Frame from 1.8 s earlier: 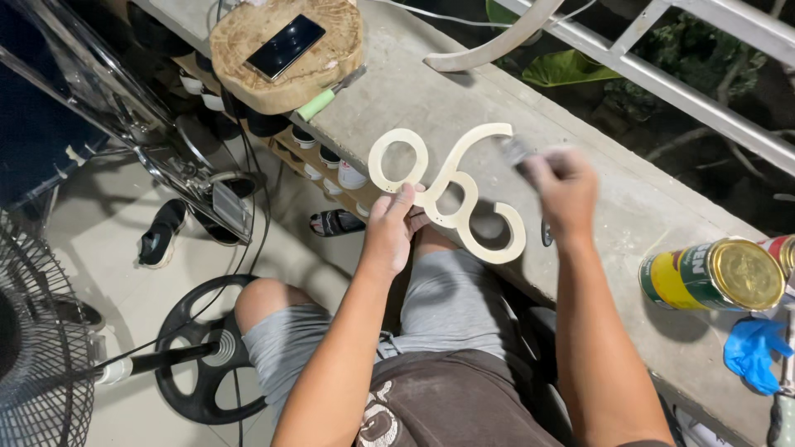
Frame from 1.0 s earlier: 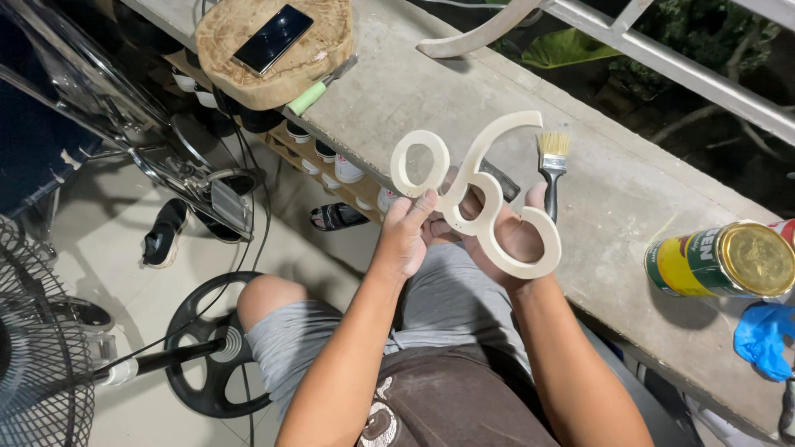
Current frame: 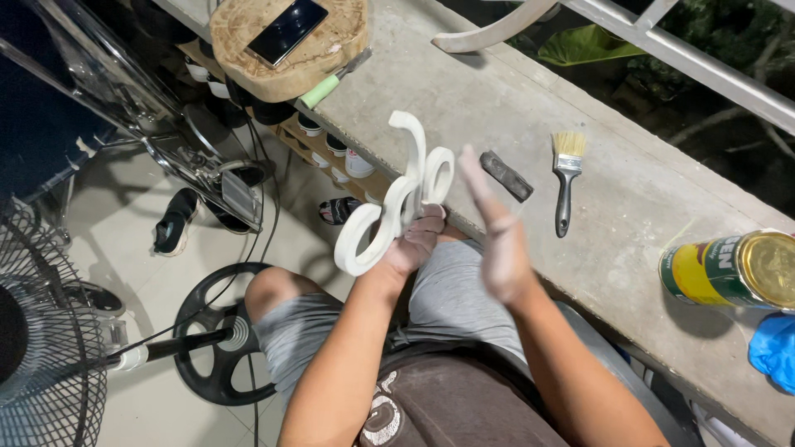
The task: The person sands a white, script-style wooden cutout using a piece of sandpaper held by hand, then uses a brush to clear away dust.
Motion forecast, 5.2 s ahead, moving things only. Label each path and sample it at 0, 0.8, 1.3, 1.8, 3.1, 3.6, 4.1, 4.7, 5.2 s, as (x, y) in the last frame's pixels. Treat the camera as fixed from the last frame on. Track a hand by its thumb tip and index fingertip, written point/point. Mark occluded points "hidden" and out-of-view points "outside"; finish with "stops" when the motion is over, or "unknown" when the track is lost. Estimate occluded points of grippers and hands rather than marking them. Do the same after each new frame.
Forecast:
white script-style wooden cutout: (400, 199) (406, 225) (440, 238) (457, 204) (480, 189) (478, 181) (404, 180) (379, 191) (446, 175)
folded dark gray sandpaper: (506, 175) (506, 175) (506, 175) (506, 175) (506, 175) (506, 175) (506, 175) (518, 169) (544, 195)
left hand: (407, 182)/(415, 203) (430, 233)/(439, 250) (433, 244)/(460, 266) (401, 191)/(409, 188) (481, 273)/(491, 264) (469, 251)/(475, 242) (441, 217)/(446, 210) (413, 213)/(415, 195) (492, 194)/(471, 182)
right hand: (537, 216)/(464, 154) (421, 253)/(421, 179) (455, 175)/(456, 133) (528, 161)/(539, 124) (543, 164)/(541, 142) (542, 164)/(545, 144) (574, 160)/(581, 137) (499, 187)/(513, 188) (522, 226)/(522, 211)

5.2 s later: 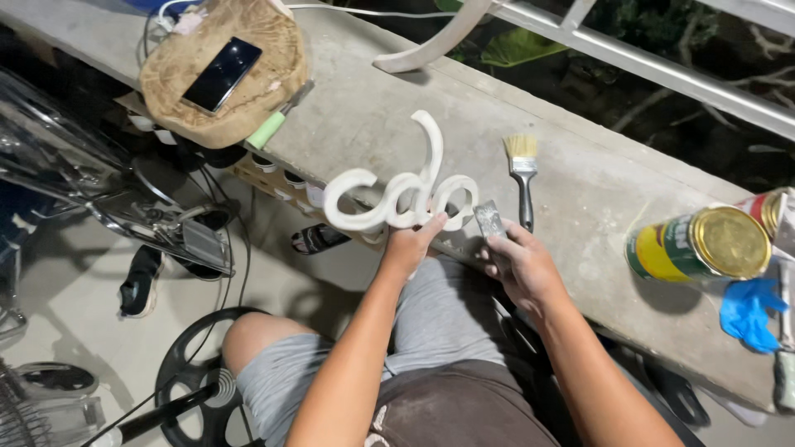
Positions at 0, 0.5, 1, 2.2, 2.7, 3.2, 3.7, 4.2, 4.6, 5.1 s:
white script-style wooden cutout: (405, 196) (424, 201) (423, 208) (426, 199) (413, 198) (414, 198) (406, 192) (400, 193) (404, 199) (405, 199)
folded dark gray sandpaper: (489, 221) (478, 212) (475, 218) (473, 215) (466, 213) (456, 210) (452, 210) (447, 218) stops
left hand: (452, 210)/(431, 198) (467, 212)/(441, 200) (471, 218)/(435, 200) (465, 217)/(434, 201) (460, 215)/(432, 198) (473, 192)/(429, 207) (453, 200)/(412, 211) (440, 206)/(406, 192) (444, 210)/(410, 196) (440, 213)/(406, 194)
right hand: (486, 237)/(485, 221) (480, 242)/(465, 215) (478, 249)/(459, 218) (465, 249)/(457, 212) (452, 237)/(453, 229) (444, 235)/(440, 216) (444, 233)/(446, 232) (450, 250)/(434, 223) (446, 242)/(439, 226) (449, 251)/(436, 223)

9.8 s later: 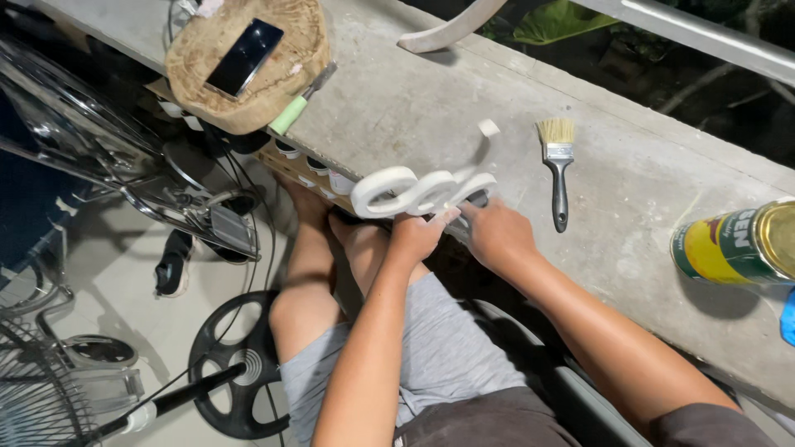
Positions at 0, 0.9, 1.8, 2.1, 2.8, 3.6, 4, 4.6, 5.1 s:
folded dark gray sandpaper: (477, 200) (474, 201) (472, 203) (470, 208) (467, 210) (464, 219) (468, 212) stops
right hand: (479, 226)/(459, 211) (472, 231)/(453, 208) (472, 238)/(458, 209) (475, 244)/(463, 218) (461, 220)/(462, 229) (464, 226)/(464, 239) (477, 232)/(460, 212) (473, 230)/(458, 207) (480, 241)/(463, 213)

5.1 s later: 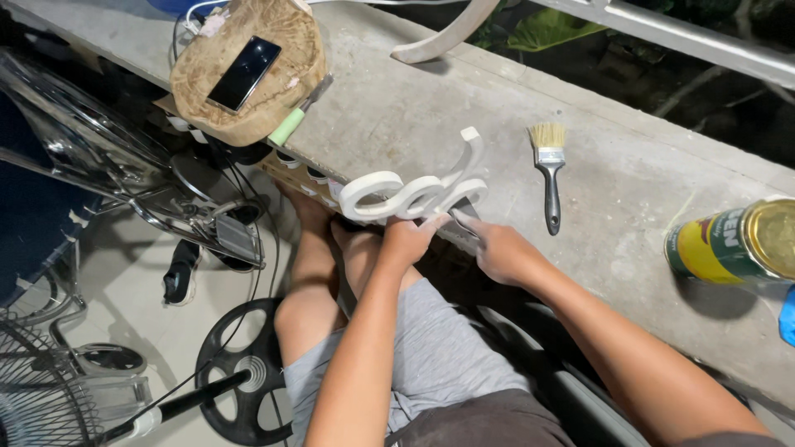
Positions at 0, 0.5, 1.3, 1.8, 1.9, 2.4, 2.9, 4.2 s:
white script-style wooden cutout: (421, 195) (431, 193) (437, 183) (450, 174) (461, 176) (453, 165) (479, 155) (494, 146)
folded dark gray sandpaper: (465, 211) (464, 212) (471, 204) (478, 208) (480, 205) (478, 204) (481, 199) (491, 198)
left hand: (457, 209)/(423, 191) (459, 208)/(429, 185) (460, 201)/(433, 179) (465, 192)/(446, 184) (469, 192)/(445, 189) (477, 182)/(450, 174) (489, 181)/(462, 171) (486, 181)/(463, 179)
right hand: (474, 244)/(458, 217) (474, 239)/(455, 212) (482, 238)/(460, 212) (488, 239)/(468, 211) (489, 235)/(470, 212) (488, 235)/(471, 218) (487, 222)/(478, 207) (492, 219)/(481, 205)

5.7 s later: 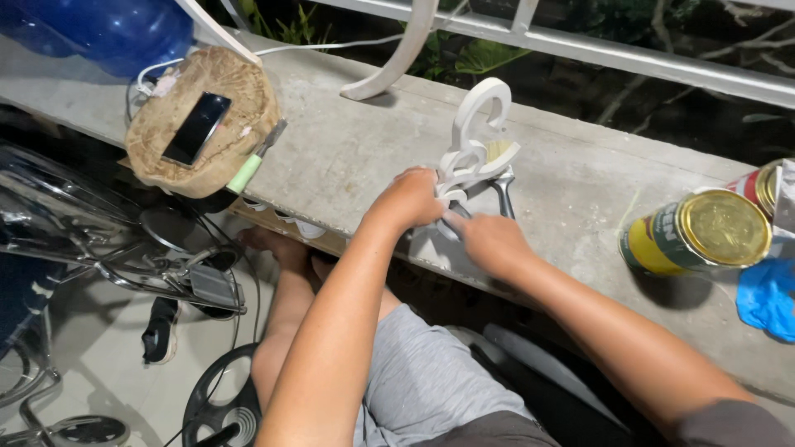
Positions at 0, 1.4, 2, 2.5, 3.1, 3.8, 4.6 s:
white script-style wooden cutout: (468, 156) (459, 155) (470, 153) (479, 147) (481, 157) stops
folded dark gray sandpaper: (457, 212) (443, 211) (454, 206) (465, 212) (470, 217) (475, 211) (463, 200)
left hand: (441, 206)/(434, 189) (440, 202)/(426, 193) (452, 203)/(439, 192) stops
right hand: (465, 235)/(450, 228) (460, 233)/(436, 220) (462, 224)/(453, 217) (478, 235)/(451, 213) (481, 234)/(460, 222) (485, 228)/(465, 218) (469, 221)/(462, 219)

